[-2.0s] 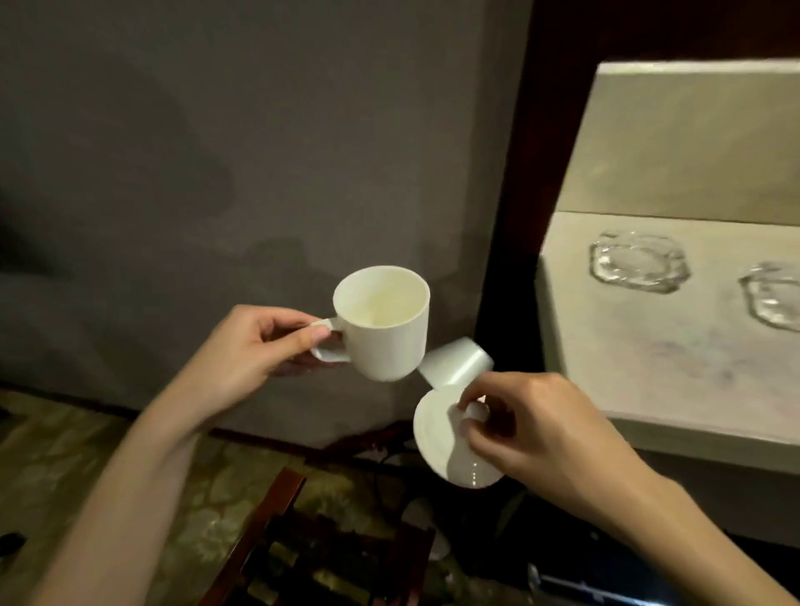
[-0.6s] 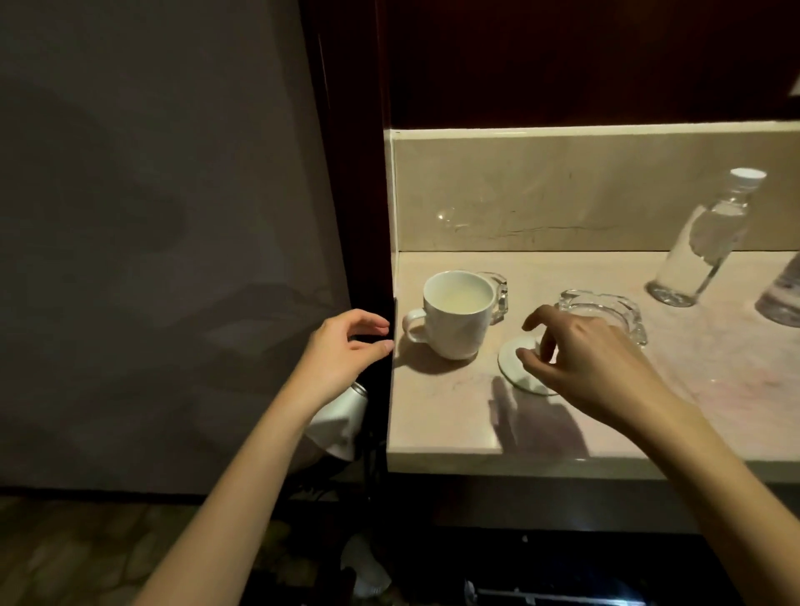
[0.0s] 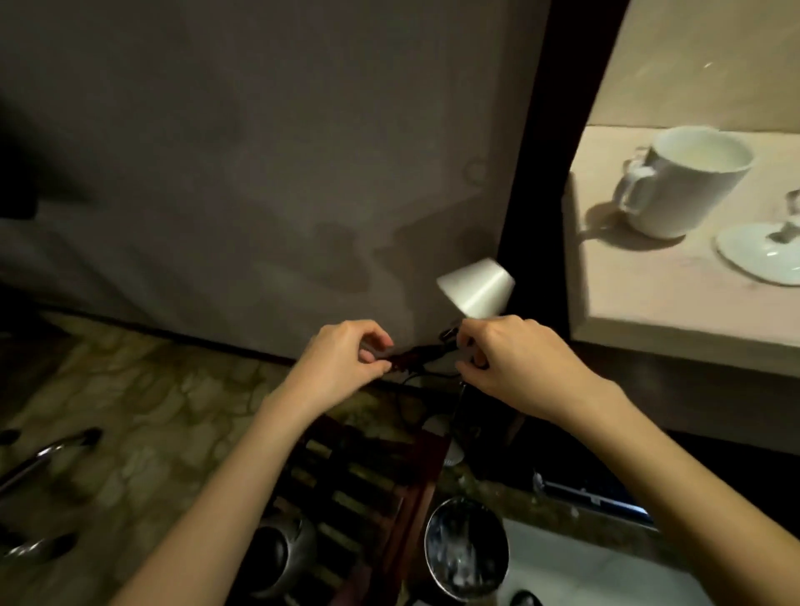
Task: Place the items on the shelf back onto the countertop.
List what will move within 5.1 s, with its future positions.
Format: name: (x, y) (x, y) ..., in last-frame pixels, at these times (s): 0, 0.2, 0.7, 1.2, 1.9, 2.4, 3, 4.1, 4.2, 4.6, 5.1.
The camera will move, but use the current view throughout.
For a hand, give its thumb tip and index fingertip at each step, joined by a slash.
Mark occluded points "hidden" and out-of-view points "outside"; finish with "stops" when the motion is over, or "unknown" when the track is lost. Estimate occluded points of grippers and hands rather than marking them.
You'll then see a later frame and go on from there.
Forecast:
steel kettle with black handle: (275, 555) (275, 555) (275, 555) (275, 555) (277, 548) (253, 446) (336, 333) outside outside outside outside
left hand: (393, 364)/(394, 348) (323, 423)/(325, 409) (230, 553)/(232, 538) outside/(217, 602) (228, 603)/(227, 581) (177, 486)/(182, 455) (197, 357)/(223, 294) outside outside outside outside
right hand: (452, 355)/(459, 339) (391, 414)/(398, 398) (310, 506)/(313, 488) (295, 550)/(298, 516) (279, 575)/(285, 507) (241, 483)/(262, 402) (325, 363)/(366, 242) outside outside outside outside

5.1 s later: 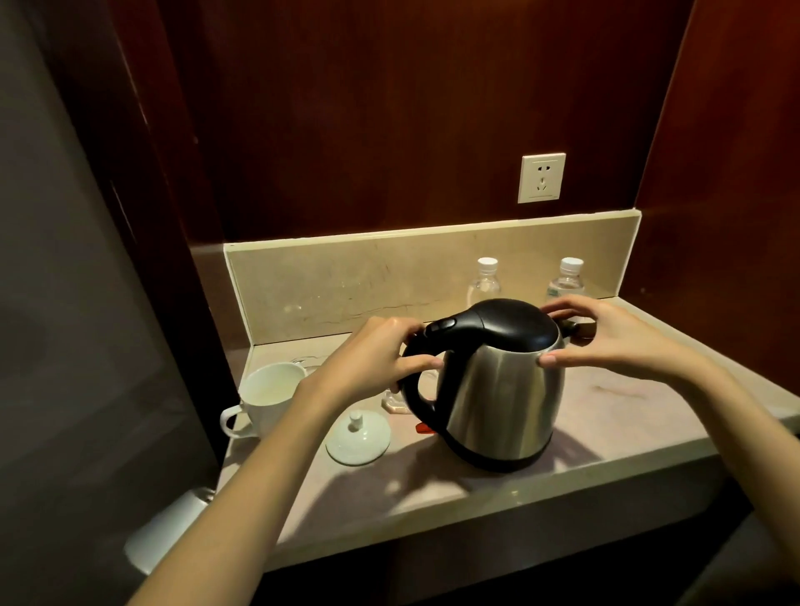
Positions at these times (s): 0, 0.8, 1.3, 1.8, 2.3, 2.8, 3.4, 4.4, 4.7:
clear water bottle with white cap: (485, 281) (485, 281) (485, 281) (485, 281) (485, 281) (485, 281) (500, 310) (612, 267) (612, 271)
clear water bottle with white cap: (568, 280) (568, 280) (568, 280) (568, 280) (568, 280) (568, 280) (576, 308) (642, 260) (641, 262)
left hand: (443, 358)/(427, 352) (407, 378)/(399, 360) (444, 421)/(443, 405) (612, 416)/(597, 393) (667, 370)/(642, 355) (625, 276)/(609, 266) (497, 277)/(479, 272) (608, 238)/(608, 233) (614, 241)/(615, 234)
right hand: (538, 361)/(530, 311) (532, 358)/(538, 312) (581, 417)/(590, 366) (644, 406)/(633, 360) (646, 384)/(625, 349) (616, 319)/(605, 294) (559, 277)/(549, 264) (628, 234)/(625, 225) (634, 238)/(626, 232)

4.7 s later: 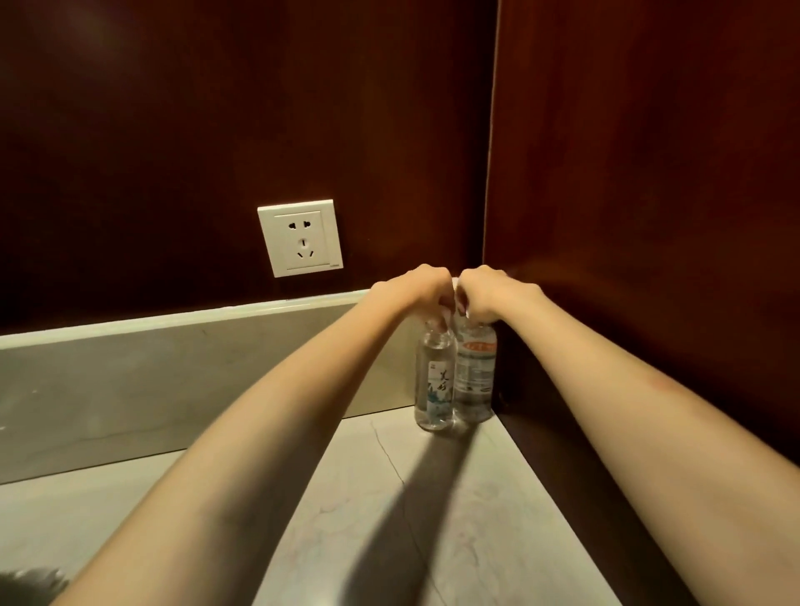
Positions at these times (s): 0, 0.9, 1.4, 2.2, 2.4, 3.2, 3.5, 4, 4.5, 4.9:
steel kettle with black handle: (31, 587) (31, 587) (31, 587) (31, 587) (31, 587) outside outside (337, 516) (368, 503) (318, 491)
clear water bottle with white cap: (435, 377) (431, 375) (435, 375) (414, 396) stops
clear water bottle with white cap: (474, 366) (471, 366) (478, 370) (386, 450) stops
left hand: (441, 329)/(450, 314) (430, 333)/(440, 308) (440, 330)/(446, 304) (278, 397)/(286, 376) (129, 441)/(150, 411) outside outside (206, 493)/(197, 477) (219, 493)/(231, 455) outside
right hand: (473, 322)/(465, 312) (474, 322)/(472, 305) (467, 318)/(473, 292) (312, 380)/(322, 348) (195, 435)/(212, 391) outside outside/(16, 587) (302, 546)/(303, 420) (284, 516)/(293, 390) outside/(13, 514)

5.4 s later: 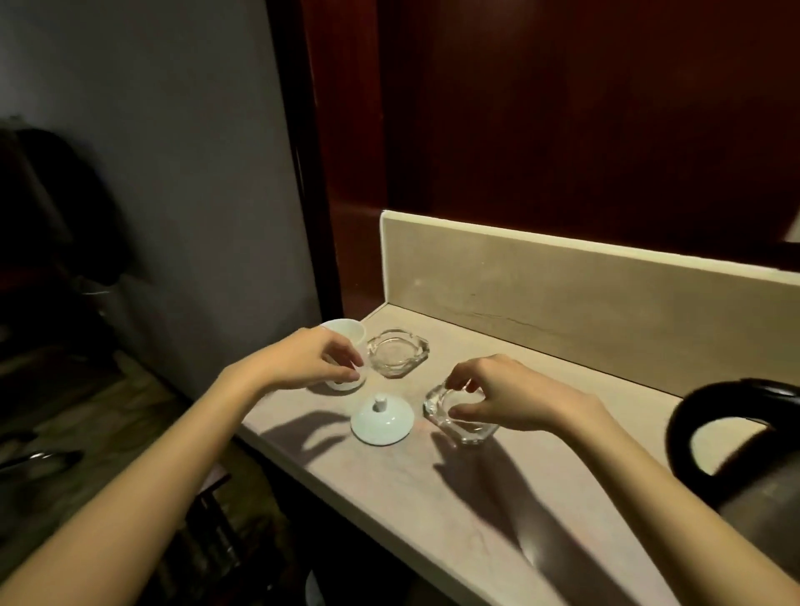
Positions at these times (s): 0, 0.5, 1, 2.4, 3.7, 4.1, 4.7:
white ceramic mug: (345, 350) (345, 350) (336, 352) (347, 364) (665, 494) (663, 552) (650, 549)
white ceramic lid with knob: (381, 419) (381, 419) (381, 418) (356, 337) (694, 450) (688, 508) (677, 512)
left hand: (359, 376)/(365, 370) (303, 344)/(308, 325) (314, 348)/(320, 346) (324, 350)/(329, 355) (618, 440)/(612, 446) (623, 495)/(611, 500) (606, 499)/(608, 493)
right hand: (448, 406)/(443, 383) (381, 394)/(384, 375) (380, 389)/(373, 390) (361, 383)/(391, 345) (688, 527)/(705, 500) (679, 582)/(694, 548) (667, 584)/(693, 523)

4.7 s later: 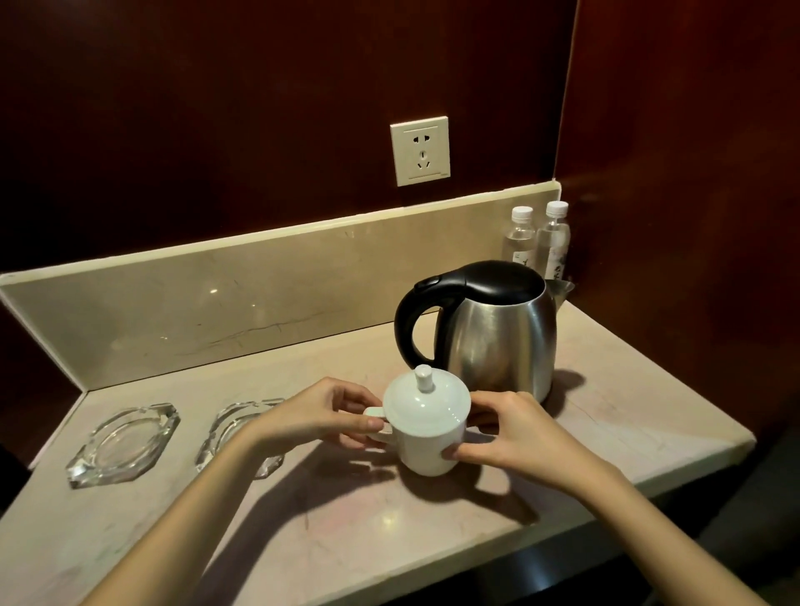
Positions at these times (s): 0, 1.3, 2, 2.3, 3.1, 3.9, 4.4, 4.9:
white ceramic mug: (426, 435) (427, 437) (423, 436) (445, 419) (488, 301) (482, 294) stops
white ceramic lid with knob: (426, 397) (427, 398) (424, 397) (447, 381) (487, 273) (482, 269) stops
steel kettle with black handle: (492, 335) (362, 333) (334, 332) stops
left hand: (386, 425)/(387, 419) (294, 323)/(301, 308) (384, 435)/(387, 407) (406, 409)/(405, 409) (454, 291)/(457, 292) (448, 290)/(445, 290) (458, 339)/(453, 335) (295, 393)/(297, 396)
right hand: (443, 449)/(438, 397) (436, 460)/(429, 380) (432, 464)/(432, 382) (457, 444)/(453, 372) (498, 312)/(493, 278) (494, 302)/(501, 296) (465, 336)/(463, 333) (395, 362)/(395, 352)

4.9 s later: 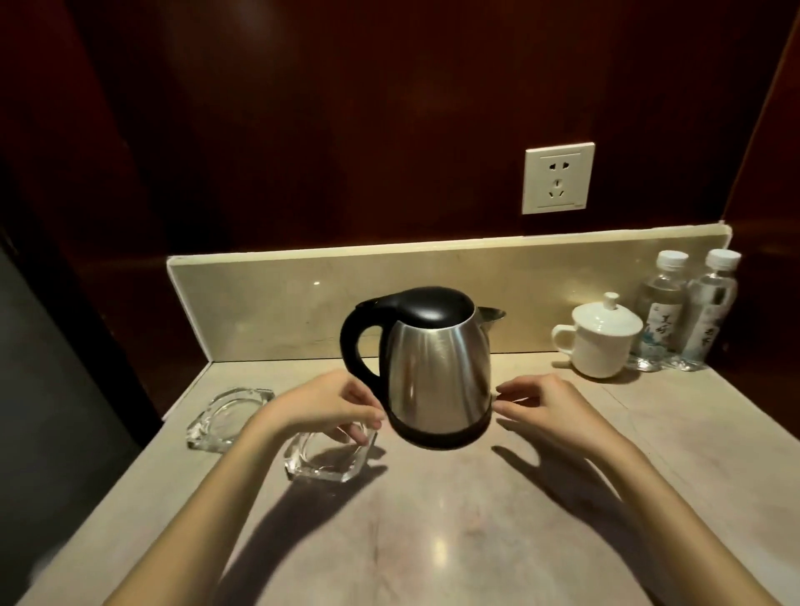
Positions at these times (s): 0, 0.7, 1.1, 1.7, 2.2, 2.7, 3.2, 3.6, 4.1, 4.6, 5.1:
steel kettle with black handle: (432, 366) (450, 360) (483, 345) (484, 346) (492, 349) stops
clear glass ashtray: (228, 419) (228, 419) (228, 419) (228, 419) (228, 419) (228, 419) (235, 420) (240, 417) (233, 384) (213, 376) (195, 371)
left hand: (385, 414)/(385, 418) (374, 347)/(375, 330) (412, 332)/(411, 317) (392, 355)/(393, 341) (305, 405)/(307, 403) (212, 415)/(212, 414) (187, 425)/(184, 433) (209, 417)/(201, 428) (220, 392)/(204, 407) (210, 398)/(210, 377) (235, 406)/(237, 406)
right hand: (491, 405)/(491, 392) (451, 400)/(497, 349) (492, 378)/(528, 334) (507, 407)/(525, 371) (433, 427)/(450, 408) (342, 431)/(356, 428) (269, 410)/(275, 417) (258, 409)/(282, 414) (262, 385)/(264, 388) (250, 376)/(251, 378) (259, 366)/(266, 371)

